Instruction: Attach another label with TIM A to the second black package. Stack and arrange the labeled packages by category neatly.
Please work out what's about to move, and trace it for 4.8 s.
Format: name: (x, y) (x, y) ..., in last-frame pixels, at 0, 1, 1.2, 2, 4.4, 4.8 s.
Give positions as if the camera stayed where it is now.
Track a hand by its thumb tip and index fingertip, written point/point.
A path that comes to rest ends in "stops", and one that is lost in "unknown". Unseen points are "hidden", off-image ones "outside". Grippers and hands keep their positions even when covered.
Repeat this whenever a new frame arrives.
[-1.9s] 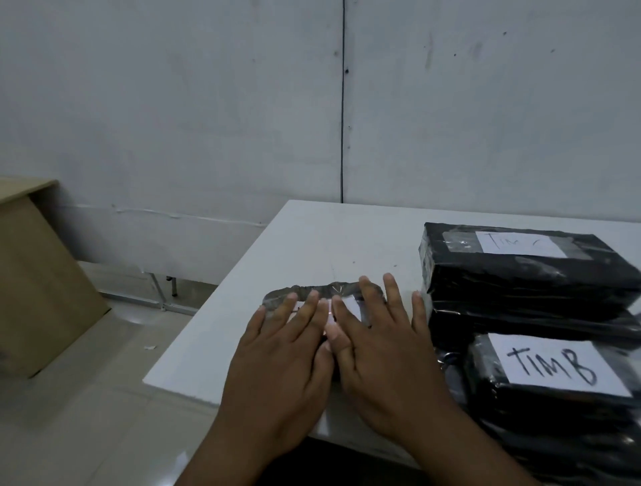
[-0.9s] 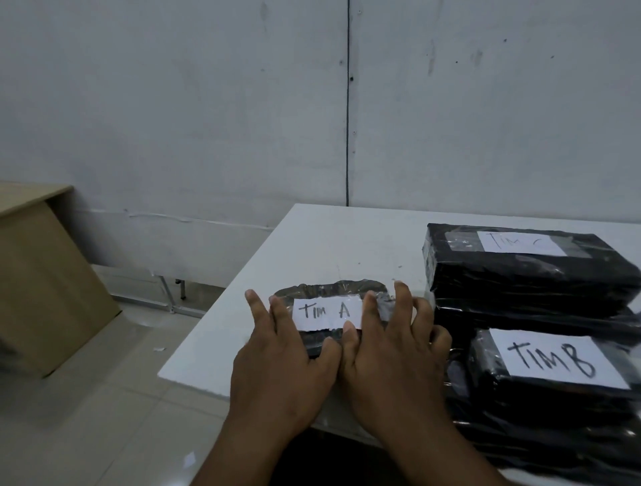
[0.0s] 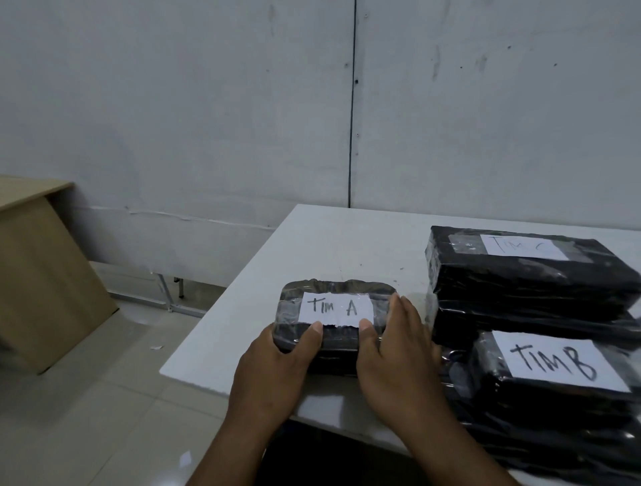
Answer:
small black package labeled TIM A: (335, 316) (322, 304) (313, 279) (550, 143) outside outside
second small black package labeled TIM A: (335, 365) (324, 350) (320, 330) (476, 213) (640, 284) outside
left hand: (318, 322)/(310, 322) (284, 299)/(287, 307) (275, 280)/(279, 277) (458, 222)/(387, 165) (639, 250)/(590, 256) outside/(616, 158)
right hand: (366, 315)/(397, 286) (373, 302)/(395, 274) (364, 285)/(373, 271) (624, 157)/(636, 158) outside outside

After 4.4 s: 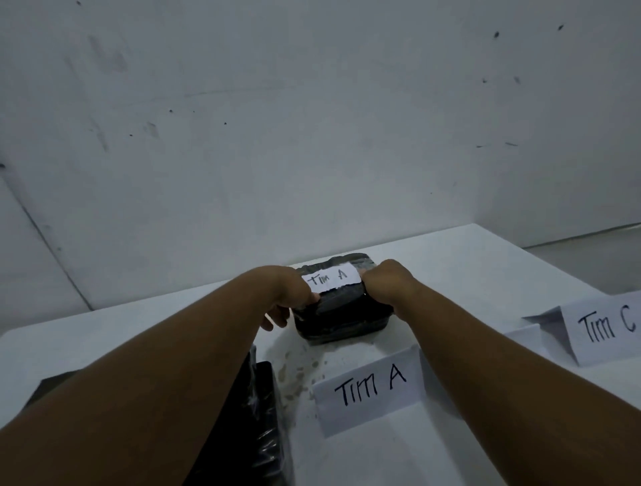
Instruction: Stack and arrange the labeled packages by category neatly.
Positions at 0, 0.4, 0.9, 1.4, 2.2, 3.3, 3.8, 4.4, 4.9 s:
small black package labeled TIM A: (337, 285) (324, 288) stops
second small black package labeled TIM A: (344, 323) (328, 334) stops
stack of black packages labeled TIM B: outside outside outside outside outside (480, 264) (443, 285) (437, 285) (445, 283)
left hand: (319, 299)/(295, 312) (272, 249)/(238, 228) outside outside unknown
right hand: (369, 280)/(366, 283) (286, 258)/(315, 239) outside/(187, 454) outside outside (519, 207)/(516, 231) (483, 254)/(476, 261) (472, 240)/(467, 250) (459, 225)/(470, 229)

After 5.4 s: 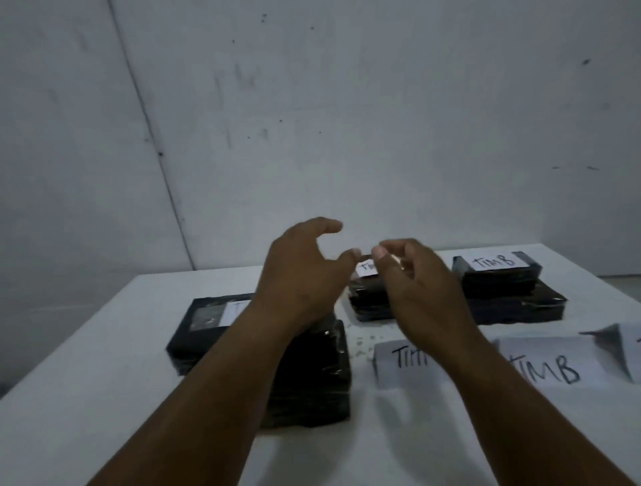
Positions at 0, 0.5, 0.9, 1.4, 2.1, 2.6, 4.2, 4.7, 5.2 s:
stack of large black packages labeled TIM C: (285, 361) (245, 361) (235, 365) (232, 328) (561, 189) outside (581, 263) (557, 248) (548, 241)
left hand: (360, 246)/(342, 219) (209, 334)/(185, 313) (172, 329)/(188, 327) (147, 309)/(171, 302) (480, 158)/(475, 186) (616, 215)/(597, 233) (545, 281)/(562, 235) (523, 258)/(536, 218) (527, 246)/(520, 201)
right hand: (381, 246)/(378, 244) (306, 323)/(332, 327) (293, 323)/(318, 335) (299, 302)/(309, 300) outside outside (617, 238)/(634, 246) unknown

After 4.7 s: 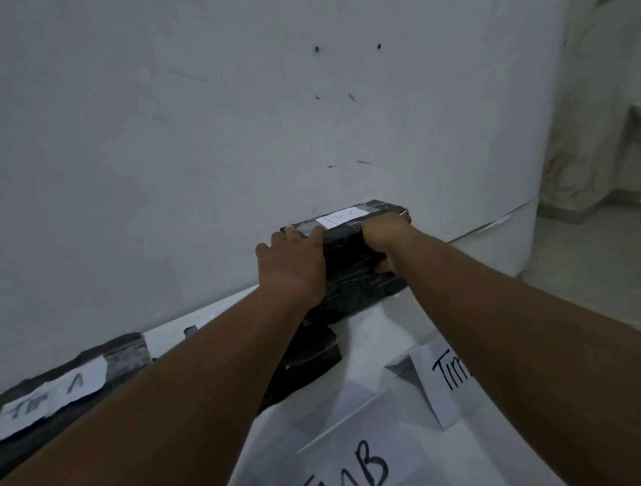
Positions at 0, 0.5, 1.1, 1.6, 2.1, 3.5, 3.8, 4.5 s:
small black package labeled TIM A: (65, 401) (65, 401) (65, 401) (65, 401) (65, 401) (18, 412) (22, 387) outside
second small black package labeled TIM A: (78, 482) (78, 482) (78, 482) (78, 482) (78, 482) (35, 476) (39, 446) outside
stack of black packages labeled TIM B: (298, 359) (298, 359) (233, 360) (226, 359) (217, 329) (220, 318) stops
left hand: (315, 284)/(316, 230) (309, 271)/(289, 213) (209, 416)/(211, 331) (188, 392)/(198, 331) (177, 360)/(187, 310) outside/(14, 422) (16, 460)/(23, 394) outside

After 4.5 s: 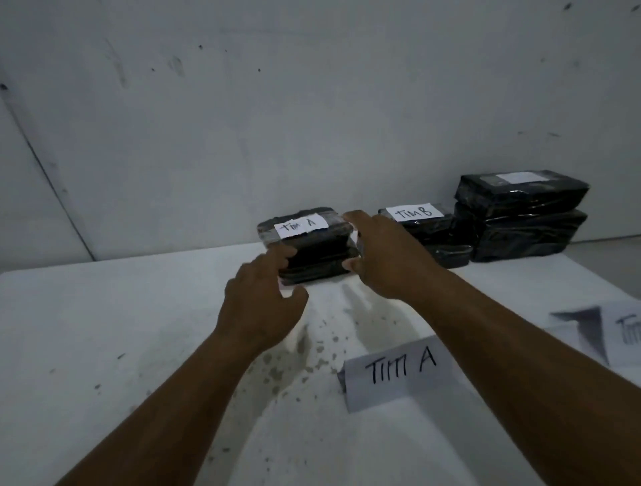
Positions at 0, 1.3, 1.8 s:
small black package labeled TIM A: (303, 233) (307, 248) (307, 248)
second small black package labeled TIM A: (316, 267) (318, 284) (318, 284)
folded paper sign reading TIM A: (399, 371) (388, 361) (343, 381)
left hand: (302, 285)/(291, 250) (350, 400)/(329, 357) (309, 404)/(280, 359)
right hand: (343, 264)/(344, 216) (404, 386)/(444, 347) (390, 395)/(408, 346)

